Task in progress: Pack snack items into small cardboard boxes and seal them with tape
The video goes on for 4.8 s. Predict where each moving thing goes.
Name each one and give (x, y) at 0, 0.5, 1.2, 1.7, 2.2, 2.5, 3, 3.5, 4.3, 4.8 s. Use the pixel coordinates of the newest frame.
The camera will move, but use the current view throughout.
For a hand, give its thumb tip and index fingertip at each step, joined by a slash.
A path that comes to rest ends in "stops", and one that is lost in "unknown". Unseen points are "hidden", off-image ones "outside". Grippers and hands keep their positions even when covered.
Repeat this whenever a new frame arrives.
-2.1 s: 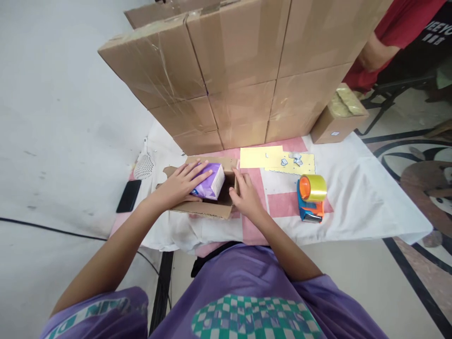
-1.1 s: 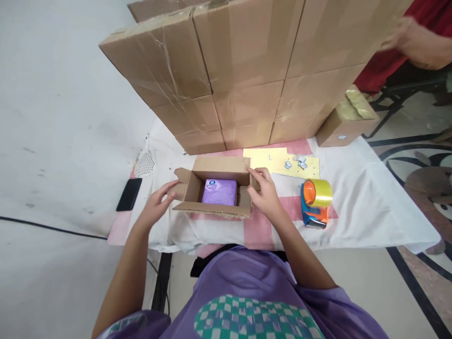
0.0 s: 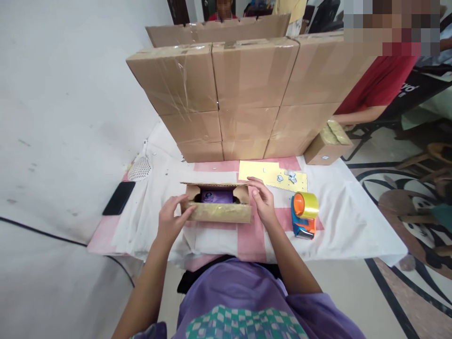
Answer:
small cardboard box (first): (218, 202) (221, 202) (226, 200) (226, 200) (223, 198) stops
blue and orange tape dispenser with yellow tape: (304, 214) (304, 214) (305, 216) (306, 226) (306, 232) (333, 224) hidden hidden (295, 256) (302, 234)
left hand: (192, 206)/(188, 197) (218, 217)/(223, 199) (239, 216)/(243, 194) (229, 216)/(236, 200) (314, 251)/(307, 258) (307, 262)/(303, 273) (313, 308)/(301, 308) (265, 260)/(269, 263) (296, 250)/(297, 218) (277, 231)/(278, 215)
right hand: (253, 189)/(246, 183) (253, 198)/(245, 193) (319, 204)/(312, 206) (317, 220)/(304, 217) (329, 243)/(302, 241) (372, 226)/(337, 220) unknown

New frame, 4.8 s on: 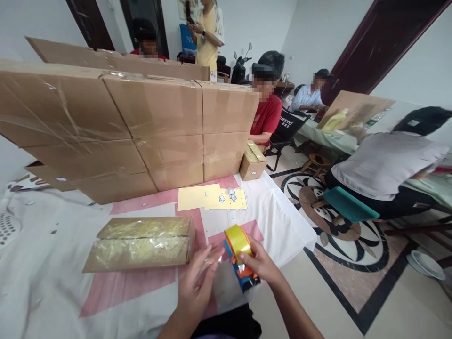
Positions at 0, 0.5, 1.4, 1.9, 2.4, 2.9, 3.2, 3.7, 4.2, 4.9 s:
blue and orange tape dispenser with yellow tape: (242, 255) (248, 235) stops
strip of clear tape (first): (214, 258) (204, 273) (212, 271) (209, 280) (160, 286) (159, 250) (167, 235) hidden hidden hidden
left hand: (214, 264)/(213, 245) (203, 268)/(199, 246) (210, 275)/(209, 248) (206, 277)/(212, 258) (153, 265)/(156, 254) (158, 229)/(158, 221) (164, 225)/(163, 219) (165, 225)/(165, 222) (164, 266)/(173, 242) (163, 265)/(170, 253)
right hand: (240, 254)/(234, 239) (248, 226)/(249, 220) (220, 274)/(216, 285) (217, 287)/(218, 305) (170, 307)/(170, 325) (153, 312)/(153, 276) (151, 331)/(148, 308) (175, 299)/(172, 292) (233, 219)/(229, 220) (229, 197)/(224, 192)

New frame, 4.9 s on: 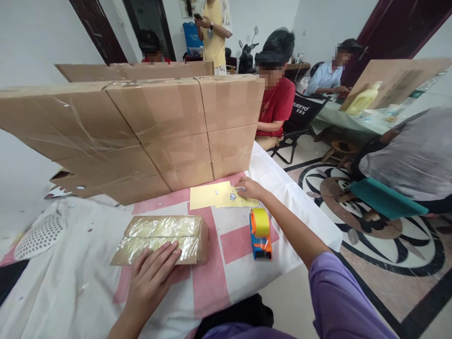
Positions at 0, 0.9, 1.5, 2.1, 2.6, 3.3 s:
small cardboard box (first): (162, 240) (163, 238) (173, 240) (173, 240) (173, 240) (165, 238)
small white sticker: hidden (238, 191) (240, 189) (243, 188) (256, 194) (215, 236)
left hand: (175, 263)/(181, 252) (180, 257)/(185, 244) (230, 193)/(232, 189) (240, 191)/(239, 193) (242, 199)/(240, 195) (165, 209)/(158, 210)
right hand: (239, 195)/(234, 190) (241, 191)/(240, 190) (241, 190)/(241, 189) (246, 187)/(247, 185) (258, 196)/(259, 196) (216, 234)/(220, 240)

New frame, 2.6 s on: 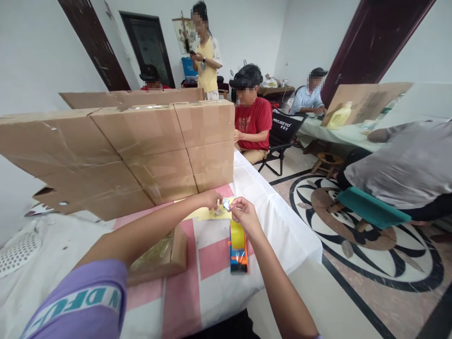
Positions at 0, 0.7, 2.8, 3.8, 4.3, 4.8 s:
small cardboard box (first): (152, 256) (137, 252) (276, 175) (240, 169) stops
small white sticker: (227, 203) (188, 248) hidden hidden hidden hidden
small cardboard box (second): (55, 200) (55, 200) (55, 200) (40, 187) outside (98, 287)
left hand: (222, 210)/(222, 206) (138, 221)/(133, 222) (104, 276)/(108, 264) (35, 179)/(30, 175) outside (20, 282)/(29, 268)
right hand: (229, 205)/(232, 206) (189, 246)/(194, 252) (266, 200)/(312, 188) unknown

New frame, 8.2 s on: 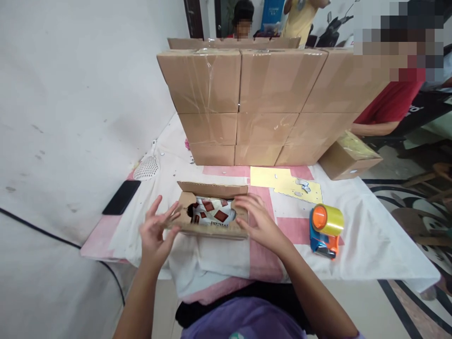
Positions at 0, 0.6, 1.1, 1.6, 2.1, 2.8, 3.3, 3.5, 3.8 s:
blue and orange tape dispenser with yellow tape: (326, 230) (326, 230) (288, 241) (305, 222) (322, 241) (302, 215) stops
strip of clear tape (second): hidden hidden hidden (284, 261) (234, 246) (227, 224) (227, 206) hidden hidden
left hand: (178, 224)/(169, 214) (222, 230)/(220, 204) (291, 267)/(287, 257) (283, 263)/(284, 275) (232, 242)/(237, 242) (228, 235)/(212, 222) (226, 233)/(225, 217) (226, 235)/(226, 222) (222, 240)/(225, 227)
right hand: (242, 211)/(238, 201) (331, 212)/(351, 210) (311, 251)/(286, 241) (346, 221)/(320, 226) (335, 224)/(316, 225) (230, 225)/(229, 222) (231, 195)/(232, 195) (244, 187)/(246, 173) (244, 242)/(246, 201)

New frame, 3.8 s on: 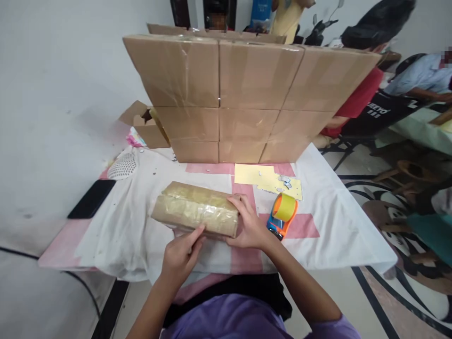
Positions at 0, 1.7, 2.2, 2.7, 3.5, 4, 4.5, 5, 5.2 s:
small cardboard box (second): (196, 211) (321, 159) stops
small cardboard box (third): (146, 125) (141, 120) (118, 160) (166, 226) hidden hidden (200, 193) stops
pale blue and pink soft pack: (135, 139) (135, 139) (135, 139) (135, 139) (135, 139) (139, 126) (117, 133) (159, 151) (169, 152)
left hand: (200, 240)/(204, 226) (150, 109)/(147, 104) (83, 167)/(89, 171) (105, 248)/(106, 254) (165, 197)/(167, 195) (145, 132)/(134, 127) (98, 142)/(99, 125) (94, 134)/(142, 117) (118, 137)/(150, 118)

